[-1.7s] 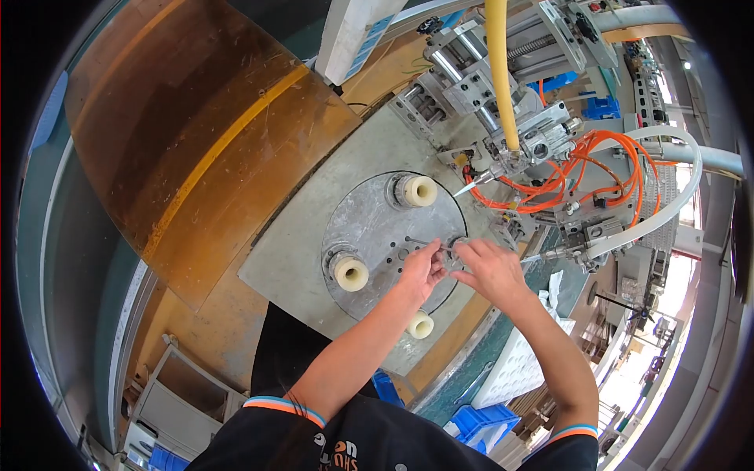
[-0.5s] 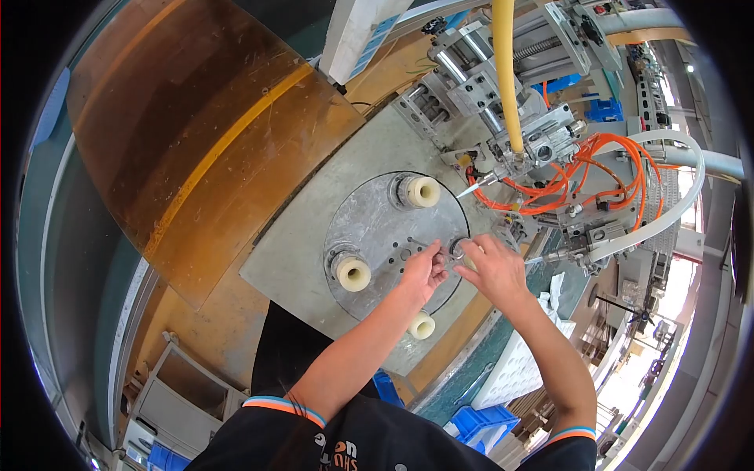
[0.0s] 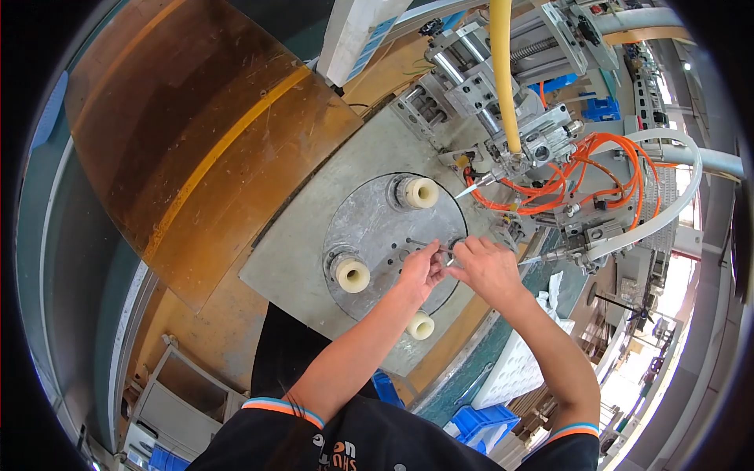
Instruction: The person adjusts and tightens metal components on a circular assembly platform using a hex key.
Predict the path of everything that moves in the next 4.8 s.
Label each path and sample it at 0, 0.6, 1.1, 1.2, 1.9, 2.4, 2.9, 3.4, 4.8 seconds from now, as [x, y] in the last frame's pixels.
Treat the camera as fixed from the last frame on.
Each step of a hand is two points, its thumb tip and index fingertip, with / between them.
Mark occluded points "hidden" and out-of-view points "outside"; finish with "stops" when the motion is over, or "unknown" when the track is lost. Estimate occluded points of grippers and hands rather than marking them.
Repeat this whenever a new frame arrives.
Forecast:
L-shaped metal hex key: [425, 245] [424, 248] [425, 249] [426, 249] [436, 259] stops
left hand: [437, 240]/[441, 248] [436, 242]/[437, 252] [435, 244]/[437, 254] [436, 243]/[438, 253] [446, 262]/[454, 269] [443, 259]/[450, 267] [444, 253]/[448, 260] stops
right hand: [448, 264]/[469, 259] [454, 265]/[456, 257] [451, 267]/[457, 266] [453, 265]/[459, 264] [463, 285]/[471, 284] [459, 280]/[468, 280] [463, 281]/[468, 269] [467, 277]/[472, 263] [470, 265]/[474, 248]

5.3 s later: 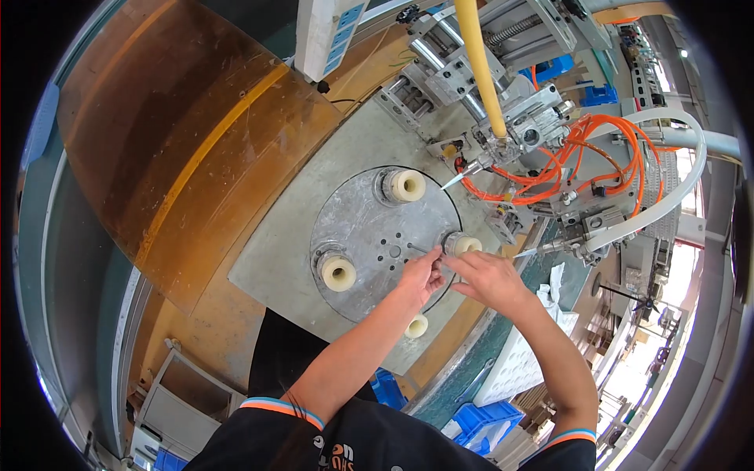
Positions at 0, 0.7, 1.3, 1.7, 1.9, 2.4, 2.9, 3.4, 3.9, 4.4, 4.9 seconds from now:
L-shaped metal hex key: [426, 253] [426, 252] [427, 255] [418, 276] [405, 276] [398, 274] [398, 265] stops
left hand: [438, 246]/[439, 258] [438, 246]/[441, 258] [435, 247]/[441, 257] [423, 266]/[433, 277] [409, 269]/[417, 279] [400, 266]/[409, 276] [399, 255]/[409, 263] [403, 260]/[412, 269] stops
right hand: [460, 282]/[458, 260] [455, 254]/[466, 264] [466, 250]/[455, 275] [443, 299]/[444, 289] [429, 300]/[430, 291] [417, 296]/[419, 290] [424, 286]/[430, 271] [419, 288]/[427, 275] [424, 300]/[440, 296] [427, 277]/[445, 274] [412, 288]/[421, 273]

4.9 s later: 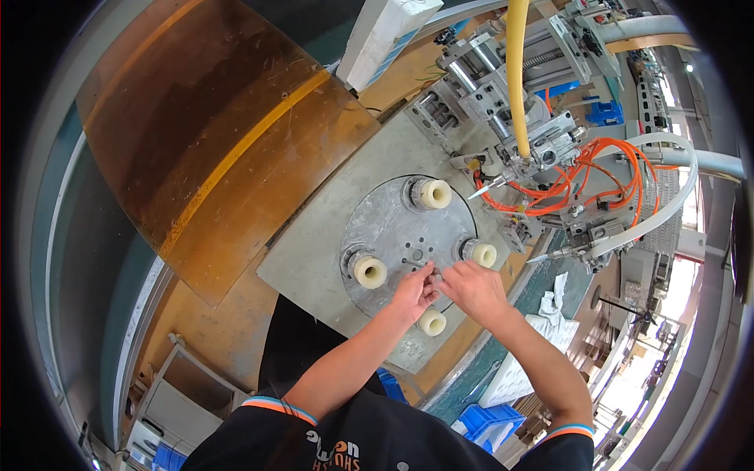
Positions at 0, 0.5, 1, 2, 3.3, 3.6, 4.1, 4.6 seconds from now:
L-shaped metal hex key: [425, 268] [427, 266] [425, 273] [430, 278] hidden [349, 402] [162, 332] [190, 353]
left hand: [431, 261]/[435, 271] [427, 258]/[429, 270] [429, 264]/[430, 275] [425, 265]/[421, 274] [375, 422]/[378, 408] [334, 414]/[331, 407] [162, 347]/[163, 342] [192, 369]/[192, 365]
right hand: [440, 286]/[449, 273] [447, 278]/[459, 271] [439, 289]/[452, 283] [448, 287]/[450, 281] [402, 423]/[398, 414] [379, 412]/[373, 395] [364, 325]/[361, 317] [365, 327]/[360, 323]

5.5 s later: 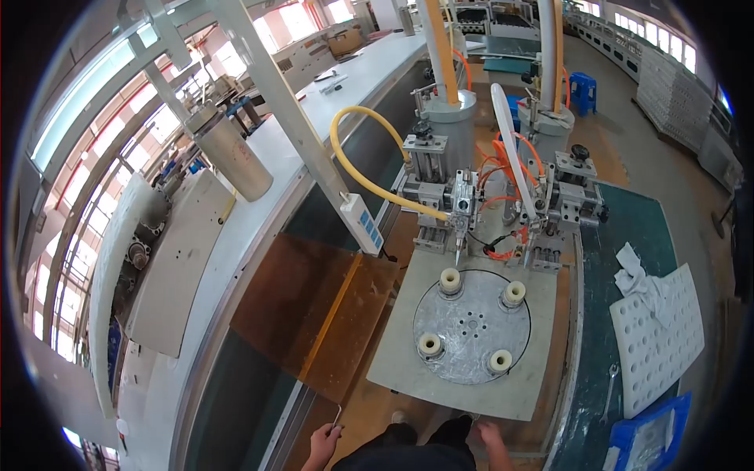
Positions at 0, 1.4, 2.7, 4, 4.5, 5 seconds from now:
L-shaped metal hex key: [337, 417] [323, 314] [349, 283] [346, 262] [333, 292] [336, 294]
black power plug with cord: [392, 258] hidden [398, 234] [382, 238] stops
left hand: [337, 427]/[341, 427] [328, 318]/[335, 320] [356, 289]/[365, 288] [354, 269]/[358, 272] [331, 297]/[332, 299] [333, 299]/[332, 298]
right hand: [481, 422]/[476, 422] [394, 234]/[394, 236] [404, 233]/[399, 234] [390, 231]/[387, 236] [390, 229]/[387, 236] [384, 227]/[384, 235]

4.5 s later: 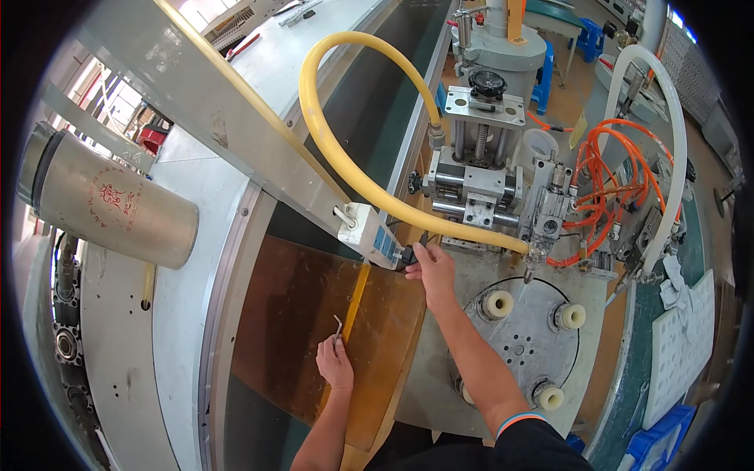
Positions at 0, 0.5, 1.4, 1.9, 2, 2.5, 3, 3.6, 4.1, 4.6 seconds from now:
L-shaped metal hex key: [338, 330] [342, 330] [342, 329] [329, 360] [333, 384] [357, 459] [388, 465] outside outside outside
left hand: [337, 340]/[338, 337] [340, 340]/[337, 336] [343, 339]/[338, 334] [333, 371]/[335, 368] [340, 393]/[346, 393] [364, 465]/[370, 464] outside outside outside outside
right hand: [417, 244]/[412, 251] [407, 239]/[407, 249] [436, 297]/[430, 291] [512, 464]/[507, 460] [517, 464]/[511, 460] outside/[521, 469] outside [517, 421]/[509, 418] [519, 409]/[508, 410] [517, 411]/[508, 409]

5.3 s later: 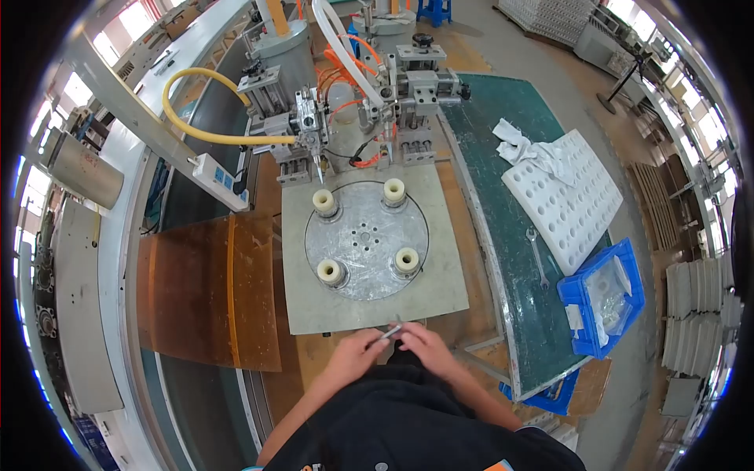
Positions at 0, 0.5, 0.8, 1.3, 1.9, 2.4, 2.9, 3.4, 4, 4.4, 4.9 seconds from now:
L-shaped metal hex key: [390, 332] [476, 307] [473, 254] [439, 247] [377, 223] [374, 227] [374, 227] [375, 228] [373, 227] [379, 234] [375, 238]
left hand: [383, 341]/[382, 337] [358, 360]/[359, 334] unknown
right hand: [406, 334]/[395, 326] [488, 261]/[470, 267] [468, 245]/[456, 253] [439, 251]/[440, 251] [379, 225]/[380, 222] [378, 228]/[378, 226] [378, 229]/[381, 225] [376, 230]/[379, 226] [377, 228]/[377, 225] [382, 235]/[380, 231] [380, 239]/[380, 236]

